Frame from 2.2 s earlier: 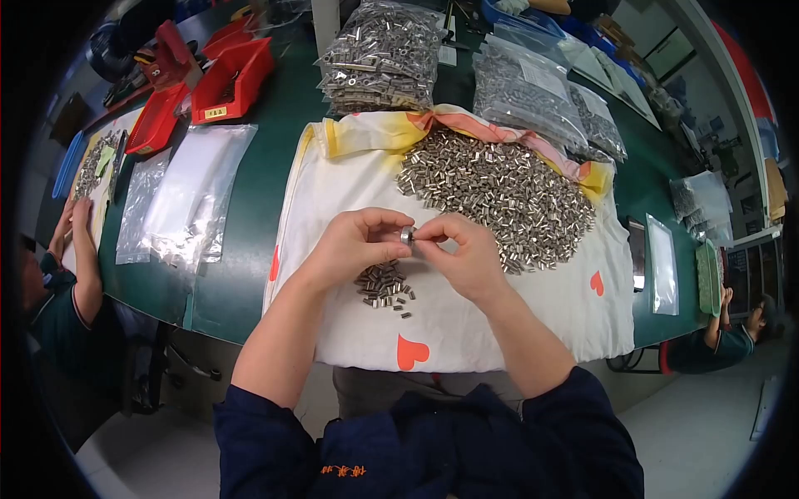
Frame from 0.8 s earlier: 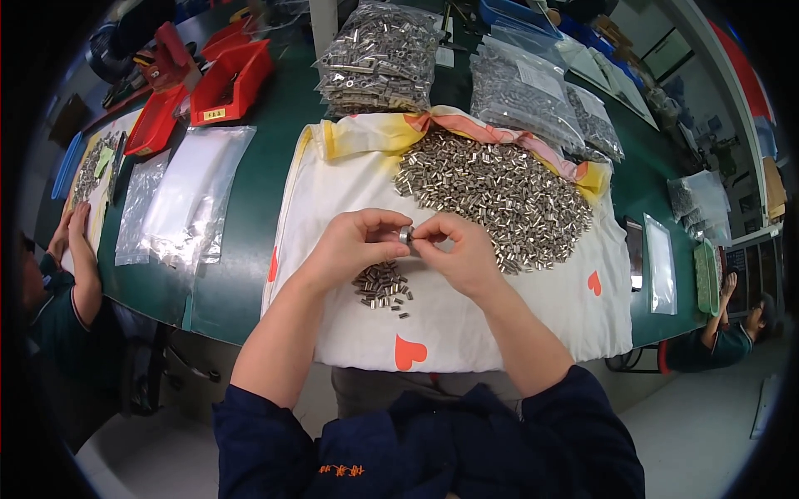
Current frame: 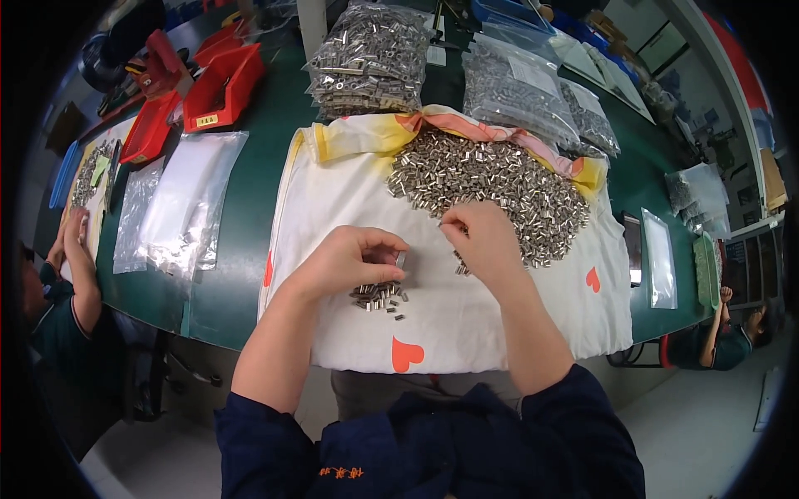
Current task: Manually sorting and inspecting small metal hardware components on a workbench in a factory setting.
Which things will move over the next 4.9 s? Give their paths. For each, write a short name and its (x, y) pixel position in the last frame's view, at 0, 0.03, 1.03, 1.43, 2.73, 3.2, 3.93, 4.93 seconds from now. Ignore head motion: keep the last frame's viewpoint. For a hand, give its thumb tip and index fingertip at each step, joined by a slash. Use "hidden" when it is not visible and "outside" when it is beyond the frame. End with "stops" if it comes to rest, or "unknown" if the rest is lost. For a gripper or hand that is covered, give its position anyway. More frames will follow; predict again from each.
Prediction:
round steel ring gauge: (401, 259) (401, 259) (398, 233) (396, 240) (398, 237) (393, 241) (398, 263) (370, 235)
left hand: (397, 276)/(401, 253) (397, 276)/(401, 253) (396, 248)/(399, 224) (394, 254)/(397, 232) (396, 253)/(400, 229) (391, 256)/(395, 230) (397, 282)/(398, 255) (374, 245)/(371, 223)
right hand: (446, 229)/(446, 225) (445, 229)/(446, 224) (411, 241)/(411, 235) (419, 235)/(421, 228) (412, 244)/(412, 239) (410, 244)/(407, 238) (436, 233)/(437, 230) (389, 237)/(387, 230)

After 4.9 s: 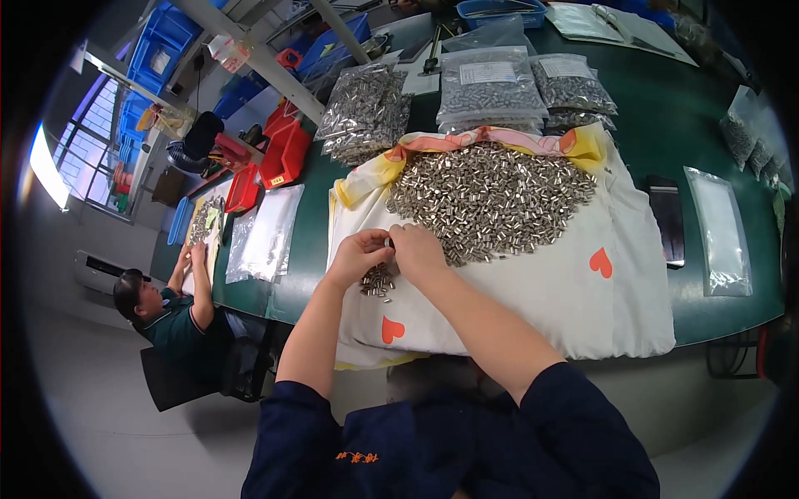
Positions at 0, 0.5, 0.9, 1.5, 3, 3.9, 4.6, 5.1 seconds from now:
round steel ring gauge: (388, 243) (385, 237) (398, 259) (396, 239) (398, 251) (398, 242) (399, 251) (399, 249)
left hand: (389, 250)/(390, 234) (383, 243)/(384, 231) (393, 270)/(399, 252) (392, 249)/(397, 230) (396, 262)/(404, 245) (395, 253)/(402, 235) (397, 261)/(404, 244) (396, 260)/(404, 242)
right hand: (398, 243)/(397, 237) (398, 241)/(398, 237) (408, 238)/(409, 238) (403, 239)/(400, 235) (439, 230)/(439, 227) (401, 247)/(402, 241) (440, 235)/(443, 235) (436, 237)/(435, 234)

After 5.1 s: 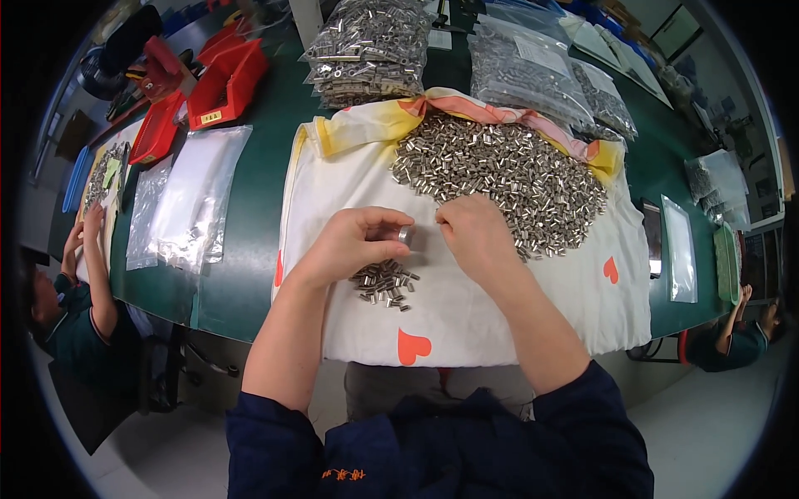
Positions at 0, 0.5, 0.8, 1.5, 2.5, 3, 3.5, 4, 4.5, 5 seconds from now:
right hand: (449, 224)/(447, 220) (422, 231)/(421, 225) (419, 233)/(419, 228) (432, 223)/(431, 213) (421, 234)/(420, 228) (447, 206)/(451, 199) (439, 215)/(443, 214) (420, 236)/(422, 233) (440, 218)/(439, 212) (446, 218)/(448, 215)

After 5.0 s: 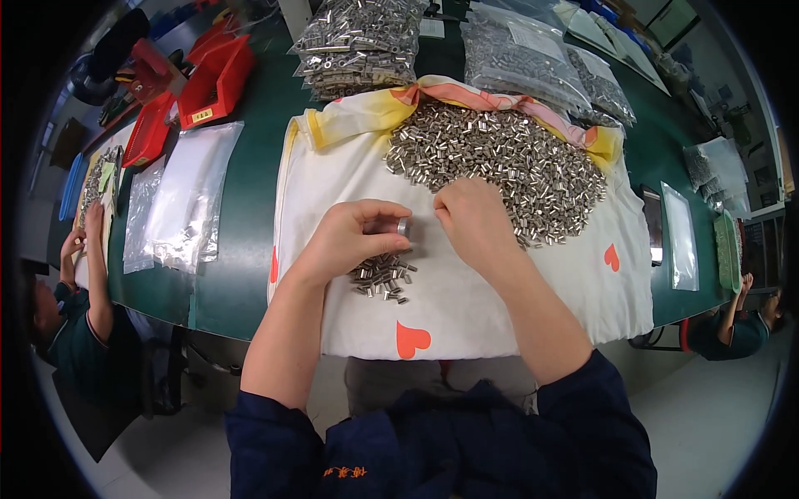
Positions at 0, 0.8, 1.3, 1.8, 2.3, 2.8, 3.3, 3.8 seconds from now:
left hand: (400, 243)/(405, 216) (399, 233)/(402, 207) (408, 259)/(414, 232) (399, 231)/(402, 205) (401, 233)/(402, 207) (408, 249)/(413, 225) (403, 232)/(405, 207) (400, 234)/(401, 209)
right hand: (442, 208)/(444, 205) (417, 227)/(417, 220) (448, 197)/(448, 194) (421, 221)/(417, 214) (418, 224)/(418, 216) (440, 194)/(440, 189) (416, 227)/(419, 221) (417, 225)/(420, 218)

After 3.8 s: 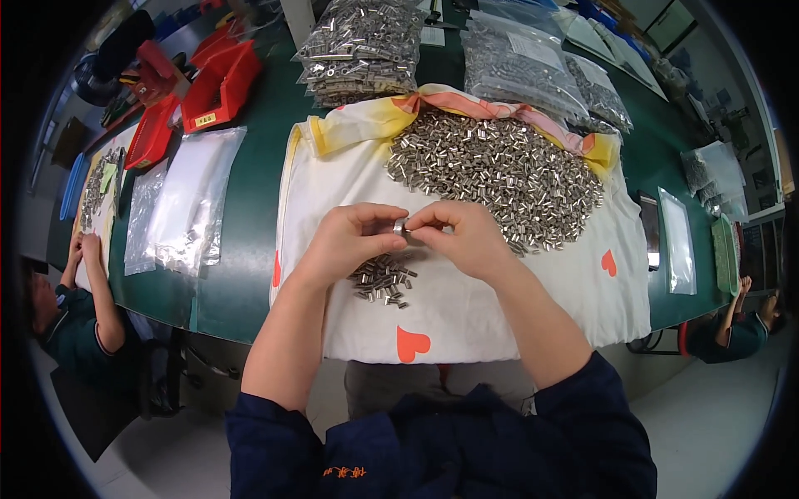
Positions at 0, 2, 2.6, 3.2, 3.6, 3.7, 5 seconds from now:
round steel ring gauge: (401, 227) (422, 244) (458, 261) (364, 235) (386, 205) (400, 212) (400, 215)
left hand: (399, 241)/(400, 216) (411, 257)/(417, 220) (461, 272)/(461, 244) (361, 247)/(363, 204) (380, 212)/(381, 183) (392, 221)/(395, 192) (396, 228)/(399, 201)
right hand: (415, 232)/(419, 225) (445, 259)/(444, 248) (471, 267)/(471, 264) (459, 293)/(456, 288) (386, 326)/(383, 322) (404, 298)/(401, 292) (411, 220)/(409, 209)

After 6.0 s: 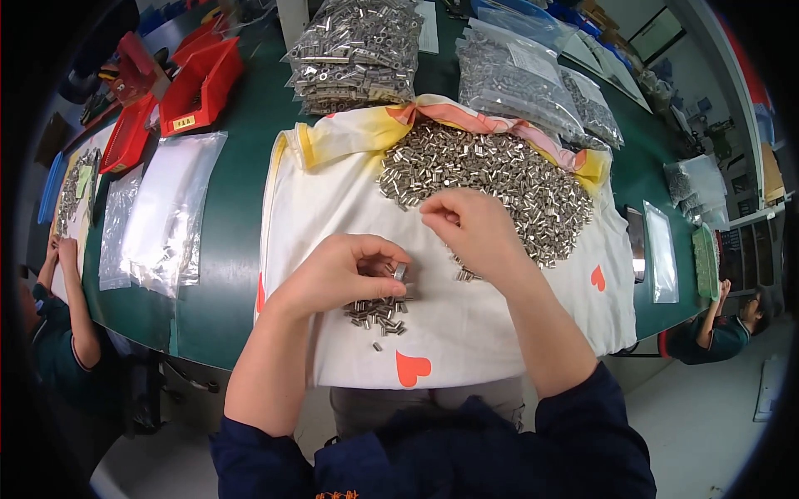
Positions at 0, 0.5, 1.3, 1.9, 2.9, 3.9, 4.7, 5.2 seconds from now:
round steel ring gauge: (399, 272) (399, 254) (397, 237) (401, 251) (405, 247) (395, 239) (399, 246) (402, 252)
left hand: (398, 287)/(402, 262) (399, 275)/(406, 249) (399, 251)/(398, 224) (400, 266)/(404, 239) (404, 261)/(408, 236) (394, 255)/(396, 229) (401, 262)/(404, 236) (402, 265)/(408, 241)
right hand: (422, 226)/(422, 221) (413, 218)/(414, 214) (413, 247)/(416, 243) (420, 268)/(426, 262) (438, 226)/(440, 222) (412, 249)/(414, 244) (416, 250)/(417, 239) (449, 226)/(448, 225)

